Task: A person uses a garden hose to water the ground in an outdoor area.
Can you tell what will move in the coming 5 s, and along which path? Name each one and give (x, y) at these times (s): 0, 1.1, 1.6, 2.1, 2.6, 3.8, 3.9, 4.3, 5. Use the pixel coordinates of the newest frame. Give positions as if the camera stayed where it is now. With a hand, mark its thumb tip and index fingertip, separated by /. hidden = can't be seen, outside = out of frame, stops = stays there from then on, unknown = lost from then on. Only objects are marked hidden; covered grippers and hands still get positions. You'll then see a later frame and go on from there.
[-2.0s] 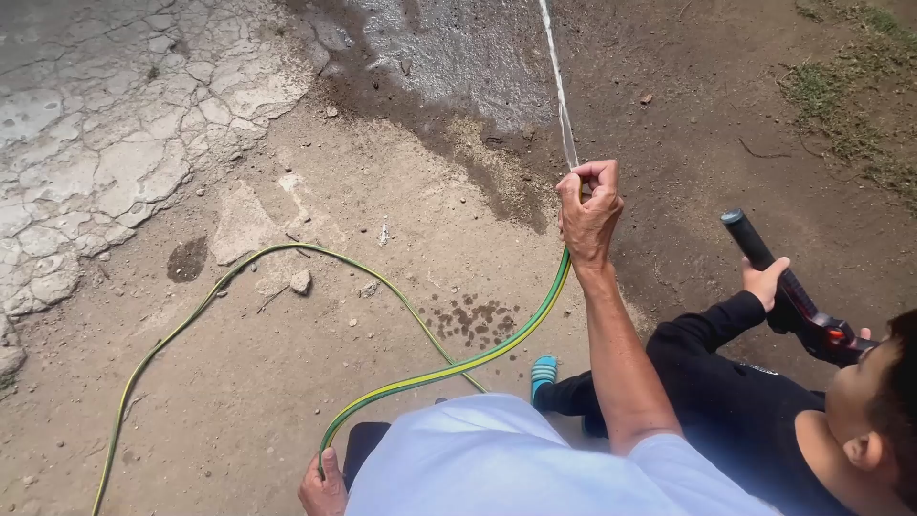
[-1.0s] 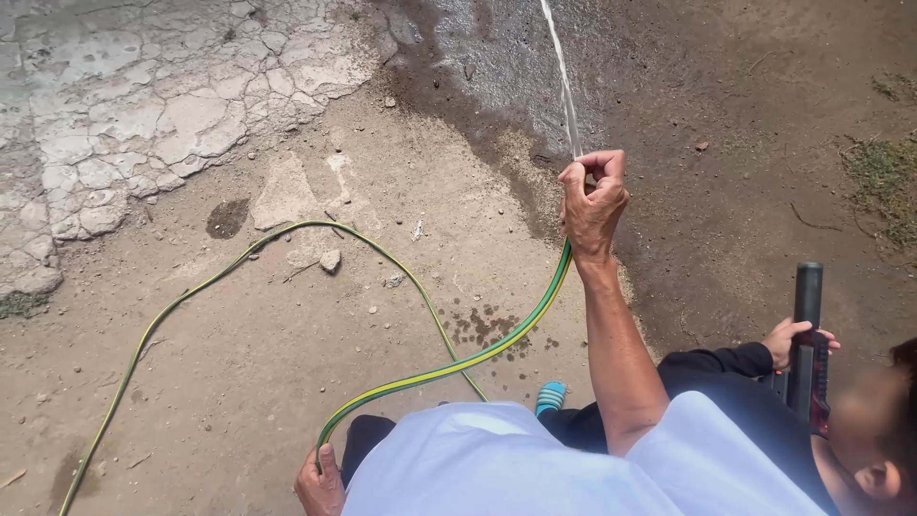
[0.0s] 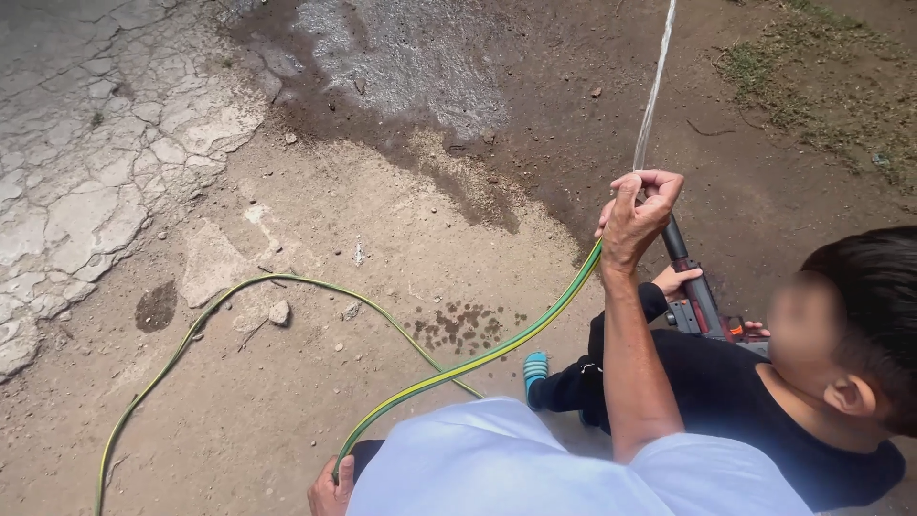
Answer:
green and yellow garden hose: (487, 357) (418, 390) (397, 436) outside outside outside outside outside outside
left hand: (348, 447)/(350, 460) outside outside outside outside outside outside outside outside
right hand: (638, 178)/(636, 184) (428, 212)/(426, 214) (417, 236)/(414, 233) (412, 341)/(410, 338) (407, 376)/(404, 375) (482, 497)/(487, 503) (498, 501)/(500, 511) outside outside

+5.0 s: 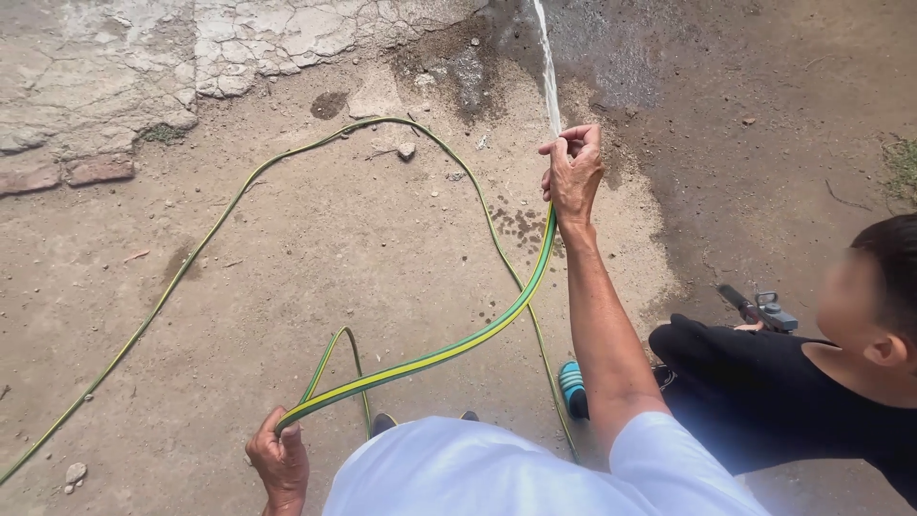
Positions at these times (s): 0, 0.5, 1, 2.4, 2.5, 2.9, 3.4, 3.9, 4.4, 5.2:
green and yellow garden hose: (458, 348) (441, 342) (440, 337) (415, 363) (414, 363) (414, 364) (410, 364) (409, 366) (407, 362) (409, 357)
left hand: (289, 427)/(291, 441) (274, 415)/(279, 427) (277, 402)/(285, 410) (258, 438)/(266, 450) (259, 442)/(265, 455) (259, 446)/(265, 460) (257, 449)/(264, 461) (254, 452)/(266, 462) (255, 449)/(275, 454) (257, 438)/(274, 445)
right hand: (562, 138)/(564, 138) (563, 139)/(565, 140) (566, 143)/(568, 142) (486, 178)/(487, 175) (486, 175)/(488, 172) (481, 168)/(482, 167) (476, 162)/(477, 162) (468, 163)/(469, 161) (463, 154)/(463, 154) (469, 150)/(470, 150)

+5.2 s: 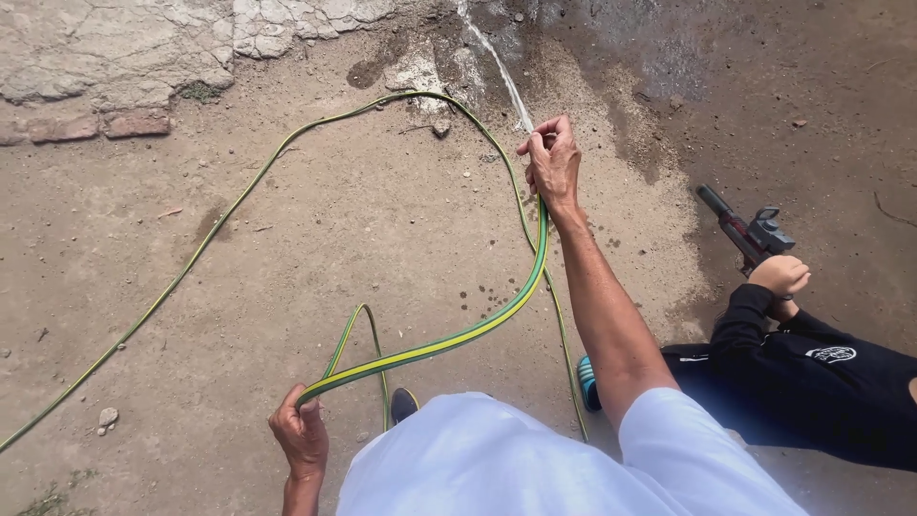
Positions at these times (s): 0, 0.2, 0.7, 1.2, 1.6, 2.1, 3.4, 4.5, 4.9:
green and yellow garden hose: (458, 340) (460, 340) (460, 342) (464, 337) (473, 334) (488, 338) (491, 376) (457, 397) (461, 434)
left hand: (307, 405)/(317, 412) (304, 404)/(320, 407) (304, 400)/(320, 405) (312, 397)/(320, 404) (320, 392)/(325, 400) (329, 388)/(329, 400) (338, 393)/(334, 400) (308, 361)/(301, 370) (301, 399)/(293, 406)
right hand: (536, 133)/(538, 134) (524, 148)/(524, 143) (521, 150)/(520, 143) (544, 140)/(546, 134) (571, 130)/(571, 129) (597, 131)/(600, 130) (586, 198)/(587, 199) (606, 297)/(612, 293) (598, 308)/(605, 306)

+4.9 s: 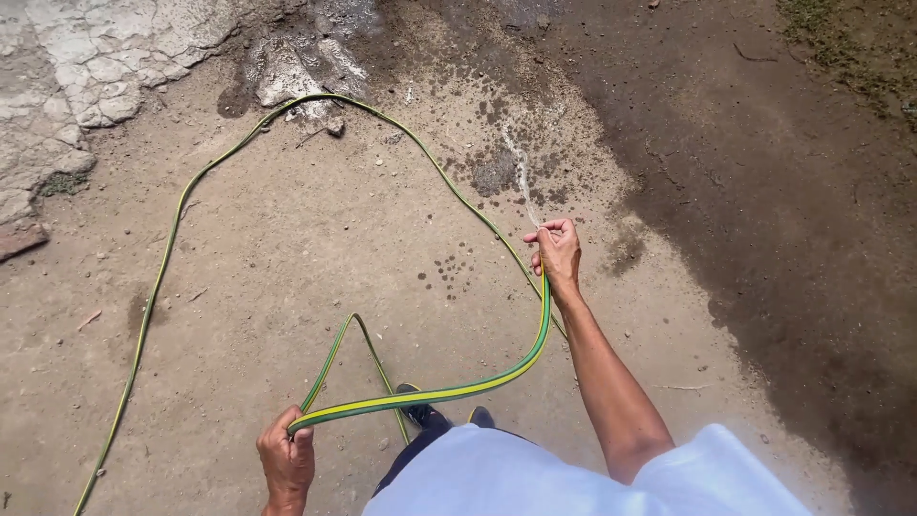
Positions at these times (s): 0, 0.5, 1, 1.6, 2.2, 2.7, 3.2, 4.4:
green and yellow garden hose: (466, 390) (391, 439) outside outside outside outside outside outside
left hand: (305, 426)/(301, 438) (218, 488)/(235, 487) outside outside outside outside outside outside
right hand: (540, 230)/(545, 226) (442, 255)/(447, 250) (298, 298)/(305, 292) (314, 424)/(320, 419) (242, 491)/(251, 485) (82, 464)/(88, 459) (0, 473)/(4, 469) outside

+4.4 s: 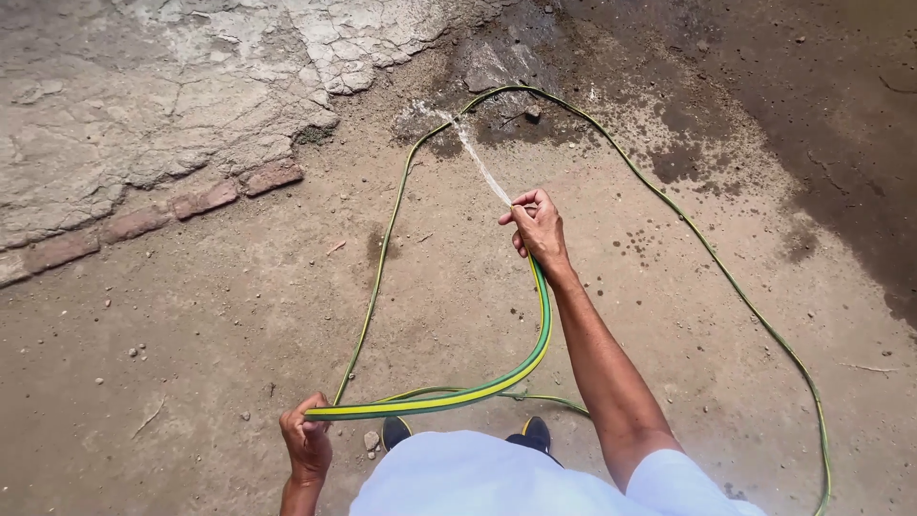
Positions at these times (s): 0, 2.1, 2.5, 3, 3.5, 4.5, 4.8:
green and yellow garden hose: (476, 394) (515, 300) (568, 287) (555, 300) (572, 296) (574, 293) (588, 288)
left hand: (305, 426)/(323, 430) (361, 320)/(363, 334) (422, 314)/(418, 329) (419, 328)/(421, 344) (435, 338)/(433, 355) (433, 343)/(434, 359) (441, 341)/(438, 357)
right hand: (514, 210)/(517, 205) (560, 127)/(566, 123) (593, 118)/(597, 116) (549, 144)/(553, 141) (607, 131)/(610, 124) (609, 135)/(613, 132) (640, 127)/(645, 124)

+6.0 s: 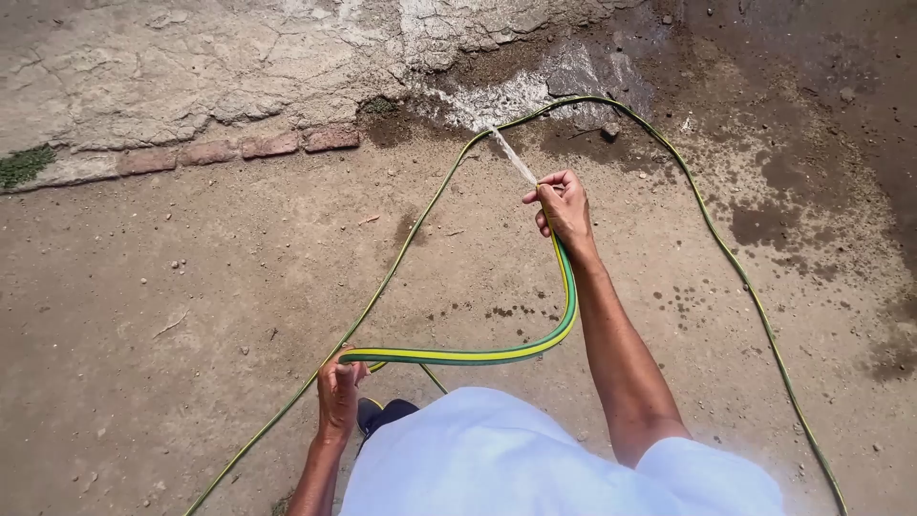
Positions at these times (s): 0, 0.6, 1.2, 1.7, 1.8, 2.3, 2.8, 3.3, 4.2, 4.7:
green and yellow garden hose: (504, 355) (529, 340) (525, 331) (534, 332) (533, 330) (562, 337) (601, 406) (590, 480) outside outside
left hand: (340, 367)/(363, 374) (361, 348)/(372, 368) (358, 344)/(360, 366) (364, 334)/(365, 357) (364, 334)/(362, 358) (383, 343)/(383, 355) (427, 363)/(409, 370) (396, 427)/(388, 430) outside (553, 461)/(523, 462)
right hand: (542, 183)/(547, 181) (586, 159)/(592, 157) (607, 139)/(616, 140) (623, 137)/(630, 142) (625, 136)/(633, 138) (697, 159)/(704, 158) (771, 278)/(779, 275) (808, 323)/(814, 324) (912, 436)/outside (914, 405)/outside

